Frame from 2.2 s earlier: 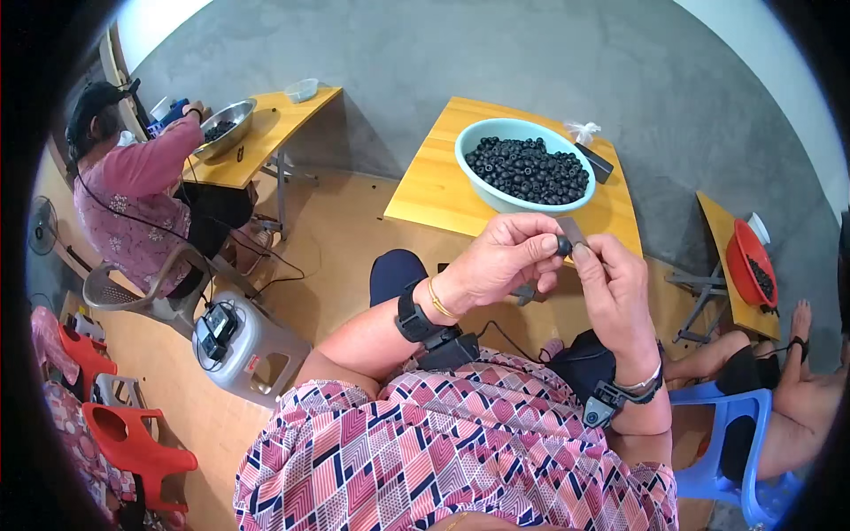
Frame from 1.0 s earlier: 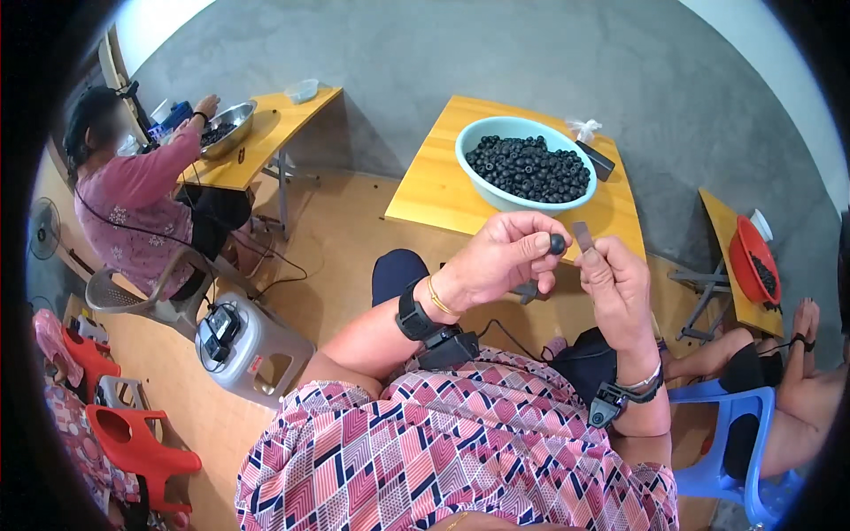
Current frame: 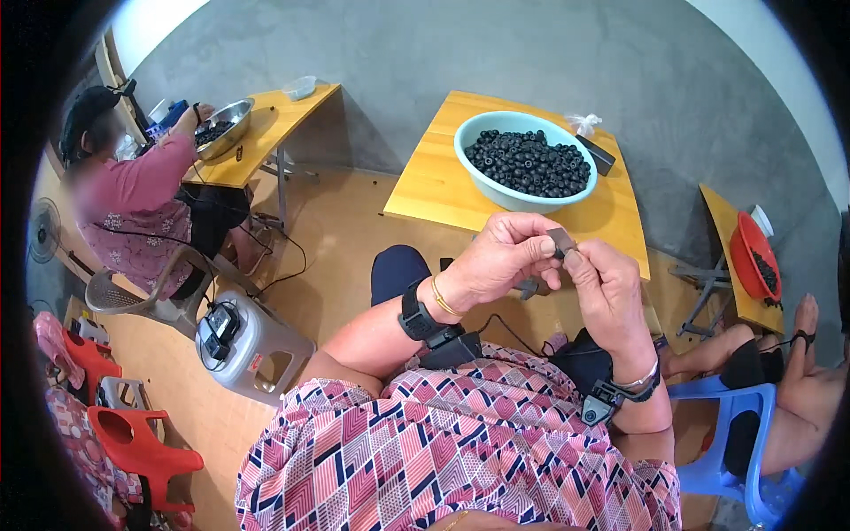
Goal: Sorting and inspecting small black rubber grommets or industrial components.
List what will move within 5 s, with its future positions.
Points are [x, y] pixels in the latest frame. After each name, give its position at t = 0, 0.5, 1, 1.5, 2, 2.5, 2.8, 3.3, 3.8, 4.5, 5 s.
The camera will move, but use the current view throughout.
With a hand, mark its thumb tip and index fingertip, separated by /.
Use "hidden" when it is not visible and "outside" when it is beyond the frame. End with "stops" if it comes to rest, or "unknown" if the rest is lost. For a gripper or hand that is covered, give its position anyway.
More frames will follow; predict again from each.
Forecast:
small yellow-handled knife: [566, 246] [601, 258] [590, 262] [564, 276] [582, 266] [571, 272] [563, 277] [553, 282] [600, 268] [587, 267] [690, 277]
left hand: [551, 242]/[567, 243] [541, 236]/[564, 234] [547, 239]/[563, 234] [541, 231]/[557, 229] [533, 242]/[555, 247] [535, 243]/[555, 246] [538, 230]/[557, 234] [534, 231]/[552, 237] [528, 235]/[543, 250] [561, 242]/[570, 254] [510, 193]/[514, 192]
right hand: [571, 257]/[568, 266] [572, 262]/[582, 233] [566, 254]/[574, 243] [542, 269]/[550, 262] [551, 270]/[554, 237] [555, 265]/[554, 239] [555, 269]/[553, 242] [551, 274]/[545, 246] [569, 261]/[577, 248] [571, 261]/[579, 242] [682, 265]/[688, 263]

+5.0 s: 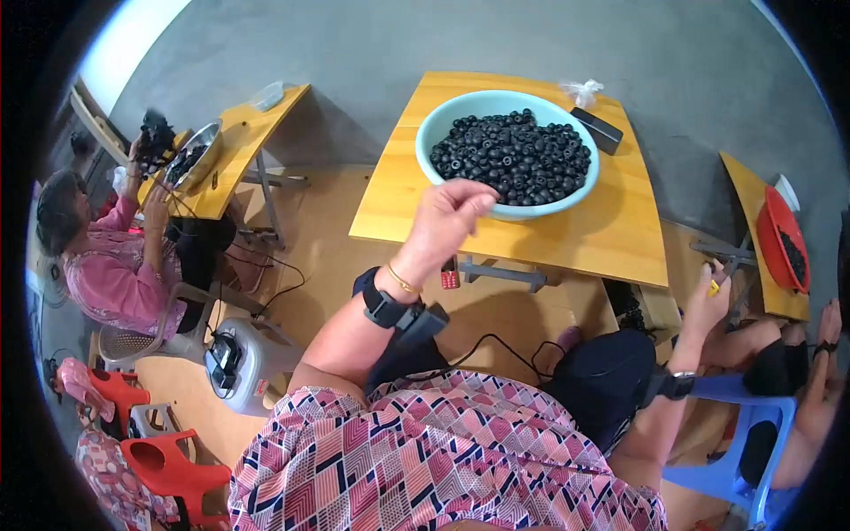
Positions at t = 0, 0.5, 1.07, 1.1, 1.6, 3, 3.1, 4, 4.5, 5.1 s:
small yellow-handled knife: [713, 283] [700, 296] [666, 282] [662, 282] [594, 304] [585, 336] [585, 338] [579, 283] [548, 283] [541, 287]
black rubber grommet: hidden hidden hidden hidden [547, 282] [555, 280] [555, 282] [526, 290] stops
left hand: [488, 202]/[494, 199] [483, 188]/[479, 182] [485, 165]/[482, 165] [485, 159]/[482, 159] [533, 277]/[556, 272] [530, 281]/[564, 271] [530, 282]/[565, 272] [509, 282]/[542, 288] [505, 281]/[537, 283] [509, 283]/[541, 281]
right hand: [704, 268]/[712, 264] [688, 287]/[689, 284] [651, 277]/[651, 271] [646, 277]/[647, 271] [556, 303]/[566, 265] [565, 304]/[566, 299] [561, 302]/[565, 302] [572, 306]/[567, 306] [546, 306]/[542, 303] [542, 306]/[545, 316]

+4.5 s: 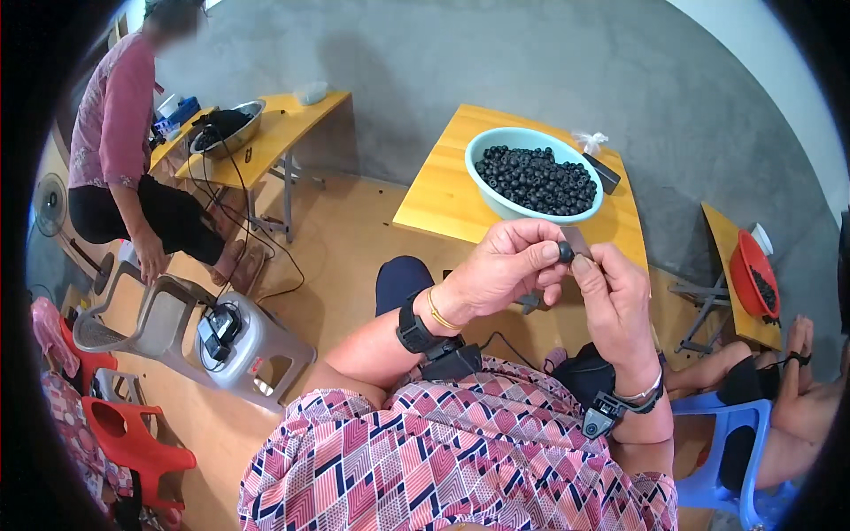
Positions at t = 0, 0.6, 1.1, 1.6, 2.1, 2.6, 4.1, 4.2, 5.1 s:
small yellow-handled knife: [580, 248] [575, 252] [563, 265] [599, 265] [599, 281] [607, 267] [601, 272] [600, 272] [567, 295]
right hand: [580, 262]/[574, 267] [576, 265]/[575, 277] [565, 278]/[563, 284] [574, 267]/[586, 242] [581, 265]/[584, 250] [573, 270]/[583, 259] [579, 269]/[585, 248] [579, 268]/[583, 247] [559, 286]/[564, 273]

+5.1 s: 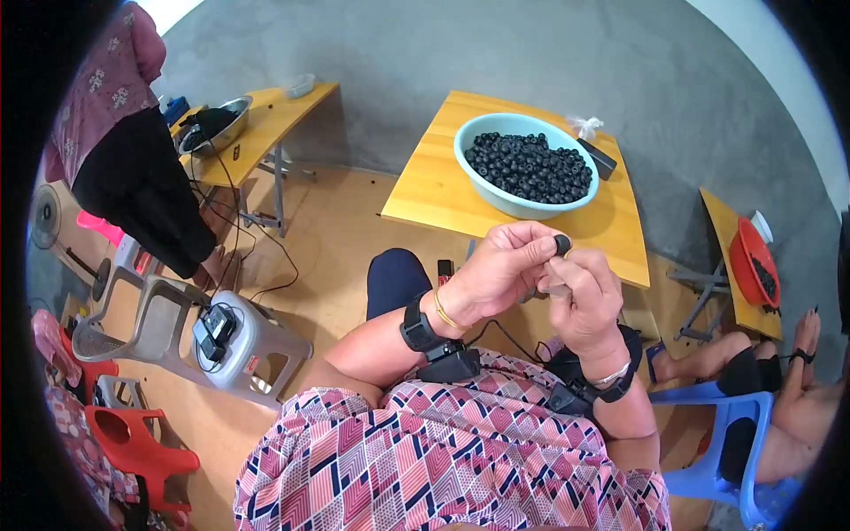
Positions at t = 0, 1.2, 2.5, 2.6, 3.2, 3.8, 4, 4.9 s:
small yellow-handled knife: [562, 288] [584, 288] [659, 321] [658, 314] [612, 258] [627, 255] [620, 262] [580, 286]
black rubber grommet: [560, 244] [572, 272] hidden hidden hidden hidden hidden hidden
black rubber grommet: hidden hidden hidden hidden [566, 242] [594, 230] [584, 238] [539, 271]
left hand: [548, 244]/[562, 246] [556, 262]/[567, 272] [511, 185]/[510, 181] [512, 174]/[517, 170] [557, 252]/[578, 238] [583, 241]/[598, 220] [574, 242]/[592, 232] [530, 274]/[543, 267]
right hand: [554, 279]/[559, 265] [566, 283]/[570, 264] [649, 314]/[649, 310] [648, 307]/[647, 301] [589, 255]/[593, 250] [587, 254]/[601, 247] [579, 257]/[594, 252] [544, 285]/[551, 253]

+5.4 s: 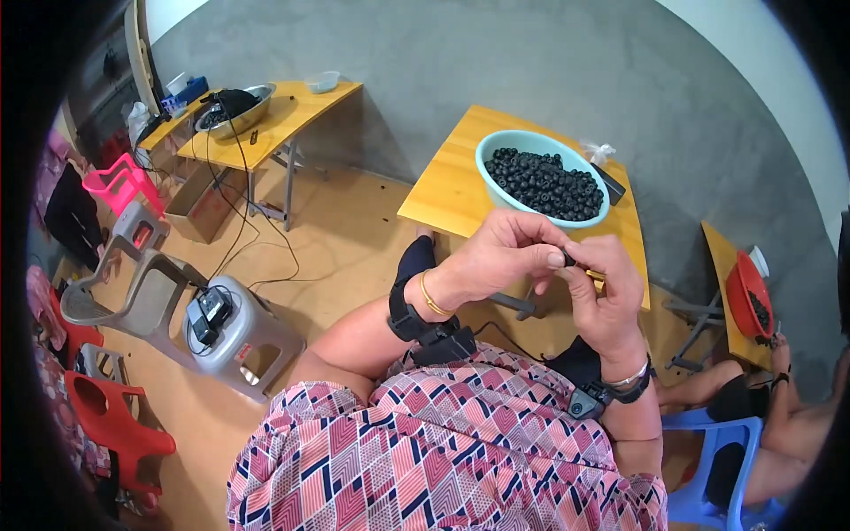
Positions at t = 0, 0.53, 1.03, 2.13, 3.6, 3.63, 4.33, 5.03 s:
small yellow-handled knife: [596, 273] [594, 280] [619, 242] [575, 247] [604, 274] [604, 274] [601, 284] [602, 277]
left hand: [560, 259]/[572, 256] [560, 251]/[574, 248] [555, 235]/[576, 243] [557, 247]/[572, 246] [566, 254]/[582, 257] [566, 254]/[582, 257] [560, 240]/[576, 247] [561, 257]/[570, 264]
right hand: [563, 270]/[569, 249] [575, 266]/[582, 255] [603, 251]/[607, 242] [577, 262]/[574, 265] [581, 270]/[584, 251] [581, 269]/[583, 251] [577, 270]/[586, 263] [570, 277]/[573, 254]

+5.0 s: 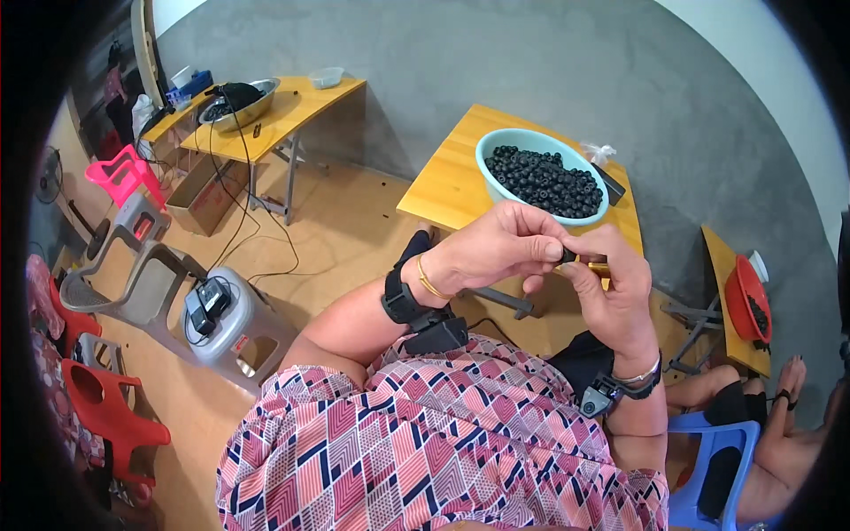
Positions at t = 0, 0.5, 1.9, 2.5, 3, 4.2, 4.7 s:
small yellow-handled knife: [599, 267] [610, 258] [626, 266] [606, 264] [588, 273] [608, 264] [615, 264]
black rubber grommet: [567, 255] [579, 241] [568, 244] [577, 247] [573, 234] [575, 250] [579, 240]
left hand: [558, 246]/[567, 254] [565, 235]/[577, 241] [557, 235]/[570, 247] [565, 239]/[581, 244] [558, 229]/[575, 234] [557, 241]/[567, 251] [564, 240]/[576, 240]
right hand: [567, 267]/[570, 244] [580, 250]/[586, 234] [594, 256]/[606, 245] [574, 259]/[580, 235] [580, 258]/[583, 238] [572, 261]/[577, 237] [584, 252]/[593, 242]

